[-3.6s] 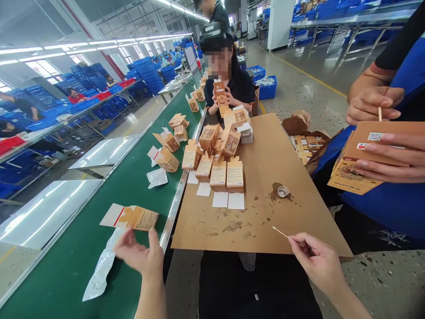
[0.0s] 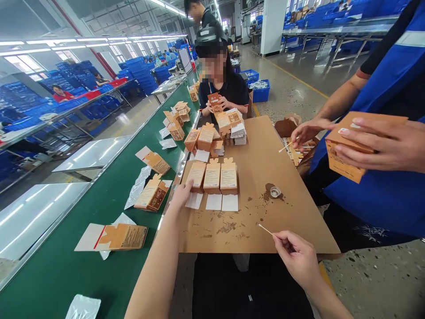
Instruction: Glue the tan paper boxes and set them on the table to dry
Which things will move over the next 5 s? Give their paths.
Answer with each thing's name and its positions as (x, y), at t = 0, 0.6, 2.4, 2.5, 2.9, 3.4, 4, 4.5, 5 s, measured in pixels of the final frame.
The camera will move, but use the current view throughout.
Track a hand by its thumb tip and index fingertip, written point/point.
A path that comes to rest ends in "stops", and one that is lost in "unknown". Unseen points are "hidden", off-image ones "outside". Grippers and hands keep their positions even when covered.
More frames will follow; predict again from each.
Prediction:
cotton swab: (266, 229) (221, 239) (258, 237) (262, 239) (226, 244) (237, 240) (250, 250) (248, 243) (272, 237)
tan paper box: (196, 175) (192, 214) (132, 213) stops
tan paper box: (212, 176) (212, 176) (212, 173) (207, 183) (200, 213) (200, 222) (171, 232) (123, 230) (123, 230)
left hand: (190, 183)/(187, 192) (204, 222)/(195, 218) (211, 174)/(208, 179) (206, 183)/(206, 186) (205, 216)/(201, 212) (215, 234)/(198, 222) (189, 235)/(166, 236) (142, 238)/(89, 254) (223, 174)/(218, 178)
right hand: (273, 235)/(272, 245) (228, 241)/(230, 255) (266, 242)/(267, 255) (271, 244)/(271, 258) (234, 244)/(235, 261) (247, 244)/(247, 259) (259, 256)/(262, 271) (256, 248)/(259, 261) (282, 244)/(281, 256)

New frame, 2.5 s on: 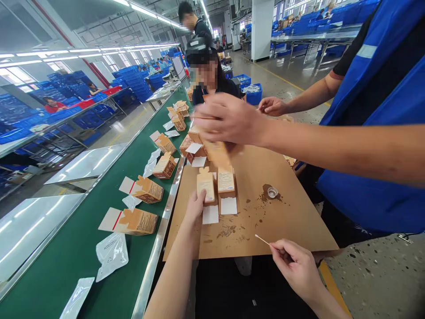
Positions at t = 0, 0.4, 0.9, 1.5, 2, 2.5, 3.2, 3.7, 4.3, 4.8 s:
cotton swab: (263, 240) (227, 248) (238, 243) (252, 253) (249, 245) (273, 238) (278, 192) (234, 241) (259, 233) (255, 234)
tan paper box: (206, 187) (198, 218) (197, 225) (168, 241) (164, 149) stops
tan paper box: (226, 182) (226, 182) (226, 182) (226, 182) (226, 182) (227, 180) (204, 215) (205, 214) (215, 222) (117, 268)
left hand: (204, 187)/(204, 190) (204, 221)/(201, 217) (215, 238)/(199, 227) (189, 242)/(166, 244) (142, 247)/(86, 268) (221, 177)/(216, 181) (214, 222)/(200, 213) (216, 222)/(197, 219) (229, 234)/(212, 222) (138, 262)/(118, 265)
right hand: (272, 245)/(273, 260) (235, 248)/(237, 265) (248, 247)/(249, 262) (261, 258)/(264, 273) (257, 250)/(261, 263) (283, 244)/(283, 257) (283, 196)/(286, 203) (239, 243)/(240, 257) (266, 238)/(266, 250) (262, 237)/(263, 249)

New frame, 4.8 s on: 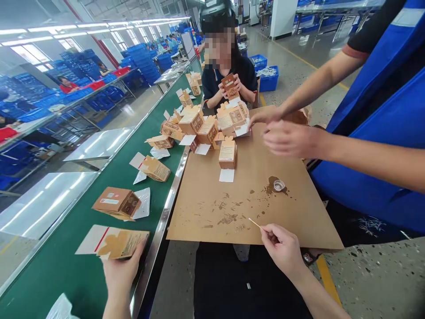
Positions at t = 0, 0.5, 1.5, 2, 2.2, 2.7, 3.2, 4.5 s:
cotton swab: (256, 224) (266, 226) (272, 222) (268, 227) (271, 231) (274, 230) (234, 231) (264, 234)
tan paper box: (120, 243) (177, 120) stops
tan paper box: (118, 203) (123, 211) (139, 240) (116, 233) stops
tan paper box: (191, 121) (191, 121) (191, 121) (191, 121) (191, 121) (181, 140) (206, 202) hidden
right hand: (263, 228)/(262, 239) (273, 231)/(272, 241) (279, 229)/(279, 237) (274, 233)/(274, 243) (277, 238)/(276, 247) (283, 236)/(282, 249) (241, 232)/(243, 248) (271, 239)/(272, 252)

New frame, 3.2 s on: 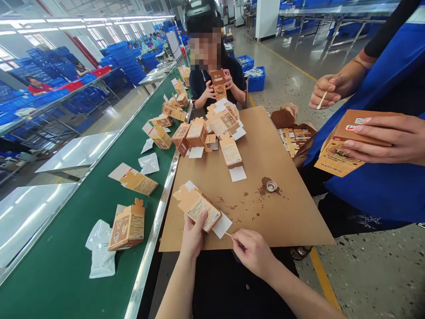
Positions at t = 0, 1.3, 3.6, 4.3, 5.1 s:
cotton swab: (229, 235) (259, 235) (270, 238) (265, 243) (275, 189)
tan paper box: (199, 208) hidden (150, 169) stops
tan paper box: hidden hidden (177, 153) (179, 189) (161, 206)
tan paper box: hidden hidden (193, 152) (199, 191) (199, 191)
right hand: (237, 235)/(240, 252) (266, 240)/(268, 253) (278, 244)/(278, 257) (274, 249)/(278, 265) (282, 196)/(285, 205)

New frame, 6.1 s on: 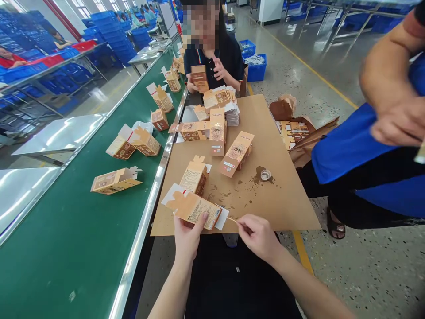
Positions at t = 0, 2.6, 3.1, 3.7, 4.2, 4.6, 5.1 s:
cotton swab: (232, 220) (260, 216) (221, 221) (241, 216) (249, 220) (244, 216) (255, 211)
tan paper box: (196, 209) (96, 177) stops
tan paper box: (194, 176) (193, 180) (188, 195) (201, 206) (139, 221) (79, 223) (79, 223)
left hand: (205, 211)/(191, 204) (191, 183)/(190, 185) (202, 204)/(192, 198) (212, 217)/(193, 207) (170, 218)/(150, 216) unknown
right hand: (241, 223)/(241, 235) (266, 219)/(268, 231) (230, 224)/(229, 236) (250, 221)/(248, 233) (256, 224)/(256, 234) (253, 219)/(253, 230) (264, 215)/(262, 224)

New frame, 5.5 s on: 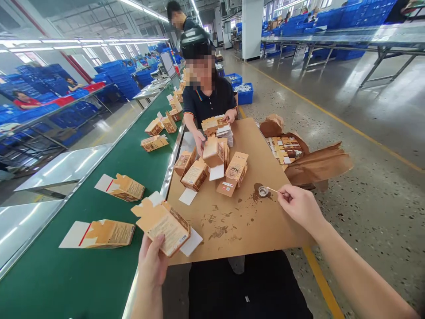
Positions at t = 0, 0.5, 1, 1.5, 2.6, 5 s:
cotton swab: (272, 190) (268, 190) (224, 249) (249, 241) (255, 228) hidden
tan paper box: (164, 226) (189, 222) (193, 223) (201, 240) (103, 259) (132, 197)
tan paper box: hidden hidden hidden hidden (204, 159) (225, 167)
tan paper box: (213, 152) (213, 152) (213, 152) (213, 152) (213, 152) (235, 159)
left hand: (162, 227)/(158, 217) (194, 227)/(192, 220) (200, 228)/(193, 222) (215, 247)/(198, 236) (131, 260)/(85, 271) (212, 161)/(216, 161)
right hand: (277, 193)/(283, 202) (270, 193)/(277, 200) (232, 249)/(234, 264) (256, 244)/(259, 257) (263, 235)/(265, 242) unknown

